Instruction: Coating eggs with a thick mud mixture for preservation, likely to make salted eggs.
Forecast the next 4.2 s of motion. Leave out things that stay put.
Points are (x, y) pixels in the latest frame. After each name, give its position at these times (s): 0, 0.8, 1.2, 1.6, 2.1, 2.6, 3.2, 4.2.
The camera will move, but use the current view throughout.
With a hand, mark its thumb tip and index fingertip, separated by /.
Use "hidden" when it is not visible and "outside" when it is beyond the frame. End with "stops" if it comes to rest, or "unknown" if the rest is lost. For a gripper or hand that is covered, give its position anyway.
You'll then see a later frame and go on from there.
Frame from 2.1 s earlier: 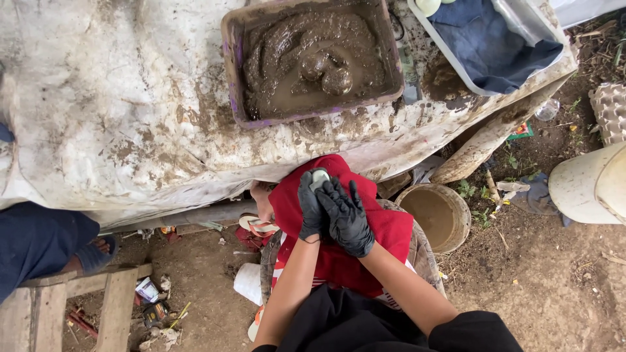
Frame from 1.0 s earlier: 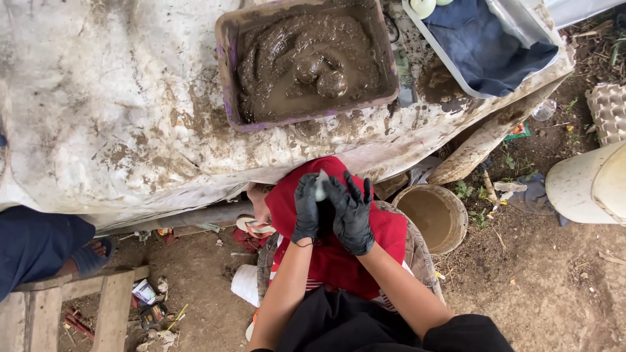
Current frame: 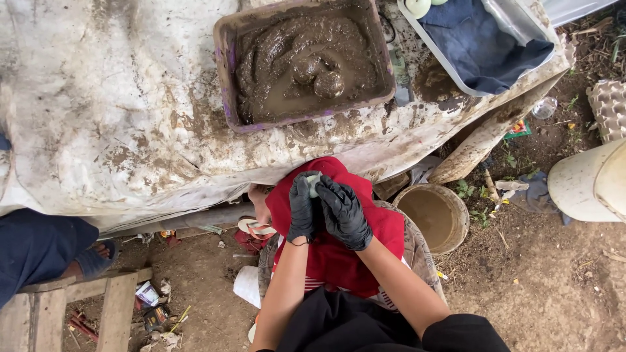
pale green duck egg: (313, 185) (310, 186) (315, 187) (317, 184) (318, 188) (331, 183) (316, 180) (345, 181)
small grey scouring pad: (314, 179) hidden hidden hidden (321, 177) (332, 173) hidden hidden
left hand: (308, 175)/(316, 172) (305, 175)/(319, 172) (301, 174)/(315, 172) (303, 174)/(319, 171) (309, 181)/(313, 172) (317, 175)/(331, 171) (309, 171)/(322, 167) (298, 186)/(286, 177)
right hand: (322, 198)/(315, 186) (315, 204)/(308, 186) (323, 202)/(320, 185) (325, 202)/(322, 185) (326, 199)/(324, 183) (339, 196)/(335, 182) (335, 202)/(319, 187) (347, 184)/(343, 170)

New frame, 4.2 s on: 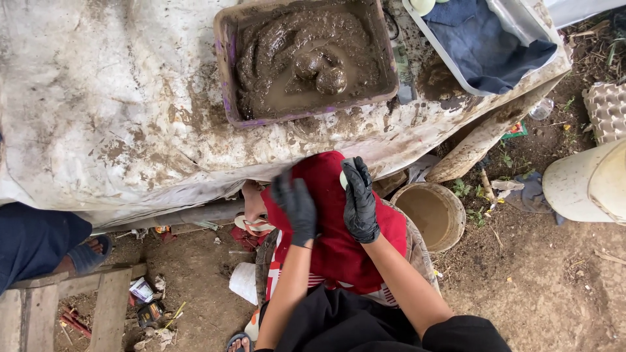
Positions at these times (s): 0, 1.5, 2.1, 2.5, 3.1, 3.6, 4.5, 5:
pale green duck egg: (345, 180) (337, 191) (325, 187) (332, 195) (325, 189) (327, 184) (330, 198) (330, 196)
left hand: (297, 184)/(285, 174) (330, 185)/(336, 171) (325, 179)/(334, 172) (316, 180)/(328, 176) (317, 181)/(329, 176) (321, 179)/(331, 177) (325, 187)/(330, 184) (324, 186)/(329, 186)
right hand: (347, 183)/(344, 168) (340, 201)/(339, 184) (330, 208)/(323, 189) (338, 202)/(329, 185) (334, 213)/(330, 194) (330, 214)/(323, 196) (342, 210)/(334, 191) (335, 215)/(329, 196)

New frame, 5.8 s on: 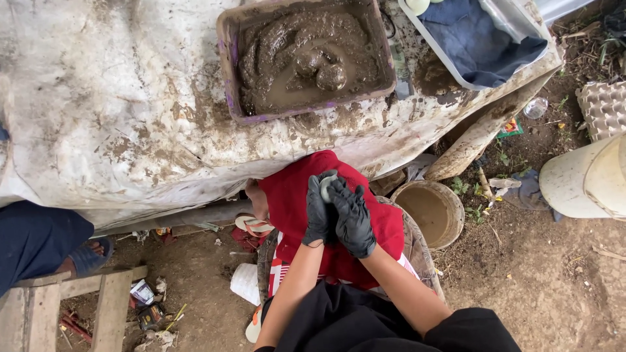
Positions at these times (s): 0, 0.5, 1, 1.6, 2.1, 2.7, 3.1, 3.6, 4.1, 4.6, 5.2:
right hand: (335, 215)/(326, 197) (339, 208)/(330, 187) (335, 210)/(326, 192) (335, 203)/(331, 184) (334, 201)/(332, 184) (332, 213)/(324, 194) (336, 213)/(329, 194) (336, 207)/(326, 189) (327, 210)/(328, 190) (335, 211)/(326, 191) (331, 207)/(328, 188)

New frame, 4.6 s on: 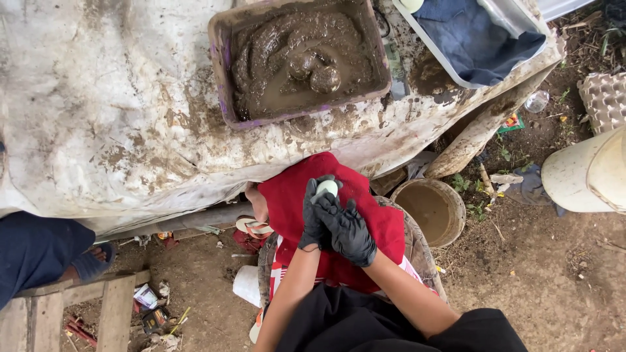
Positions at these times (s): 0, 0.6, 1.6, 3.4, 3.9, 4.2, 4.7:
pale green duck egg: (327, 190) (324, 189) (285, 95) (288, 91) stops
pale green duck egg: hidden hidden outside outside outside (297, 89) (314, 197)
small grey scouring pad: hidden hidden (340, 172) (342, 164) (344, 165) (364, 169) (366, 174)
left hand: (311, 176)/(328, 171) (310, 176)/(327, 171) (299, 100)/(278, 77) outside outside (276, 88)/(290, 83) (305, 193)/(308, 185)
right hand: (333, 212)/(324, 192) (329, 209)/(325, 190) (346, 195)/(341, 181) (352, 184)/(347, 164) (355, 185)/(349, 168) (367, 188)/(364, 170) (362, 187)/(366, 176)

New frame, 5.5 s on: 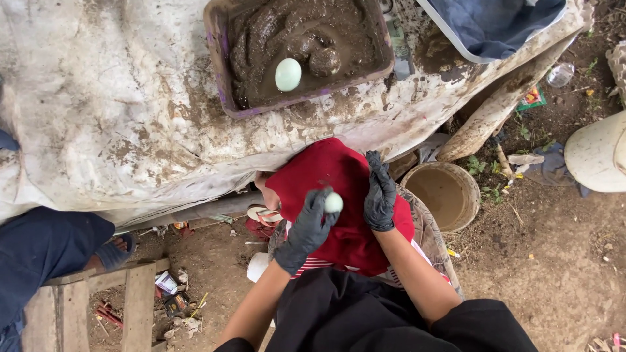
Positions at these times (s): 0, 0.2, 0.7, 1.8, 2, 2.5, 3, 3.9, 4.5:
pale green duck egg: (332, 203) (317, 192) (318, 224) (328, 208) (330, 216) (326, 219) (337, 215) (337, 187) (334, 216)
small grey scouring pad: (371, 155) (362, 156) (366, 159) (352, 159) (354, 157) (366, 157) (356, 159) (353, 158) (349, 163)
left hand: (332, 209)/(325, 185) (326, 203)/(316, 179) (307, 216)/(324, 213) (334, 217)/(319, 196) (336, 223)/(321, 202) (339, 222)/(317, 204) (344, 221)/(334, 196) (351, 194)/(332, 170) (341, 222)/(330, 196)
right hand: (364, 167)/(368, 156) (361, 170)/(366, 158) (365, 171)/(368, 158) (361, 176)/(363, 162) (374, 176)/(370, 159) (367, 172)/(366, 161) (363, 173)/(365, 160) (361, 172)/(361, 162) (360, 177)/(359, 167)

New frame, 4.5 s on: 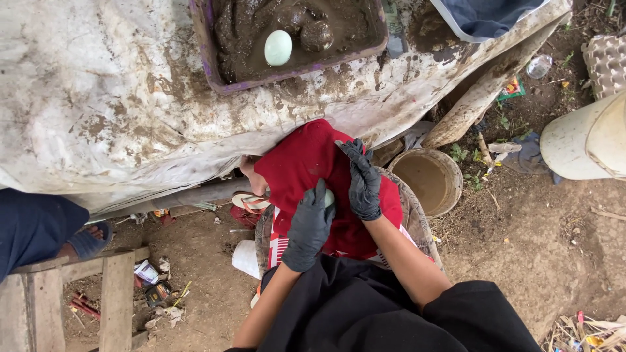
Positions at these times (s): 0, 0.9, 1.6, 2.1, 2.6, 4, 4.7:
pale green duck egg: (326, 198) (330, 170) (336, 177) (325, 164) (322, 168) (328, 173) (332, 171)
small grey scouring pad: (340, 145) (332, 153) (335, 158) (329, 157) hidden (336, 163) hidden
left hand: (332, 206)/(321, 179) (315, 158)/(330, 153) (328, 164)/(335, 159) (317, 159)/(327, 156) (313, 156)/(329, 153) (319, 159)/(331, 156) (326, 164)/(326, 154)
right hand: (351, 159)/(351, 149) (332, 185)/(330, 165) (340, 184)/(333, 165) (330, 186)/(330, 164) (330, 192)/(322, 168) (340, 175)/(348, 159) (326, 192)/(318, 176)

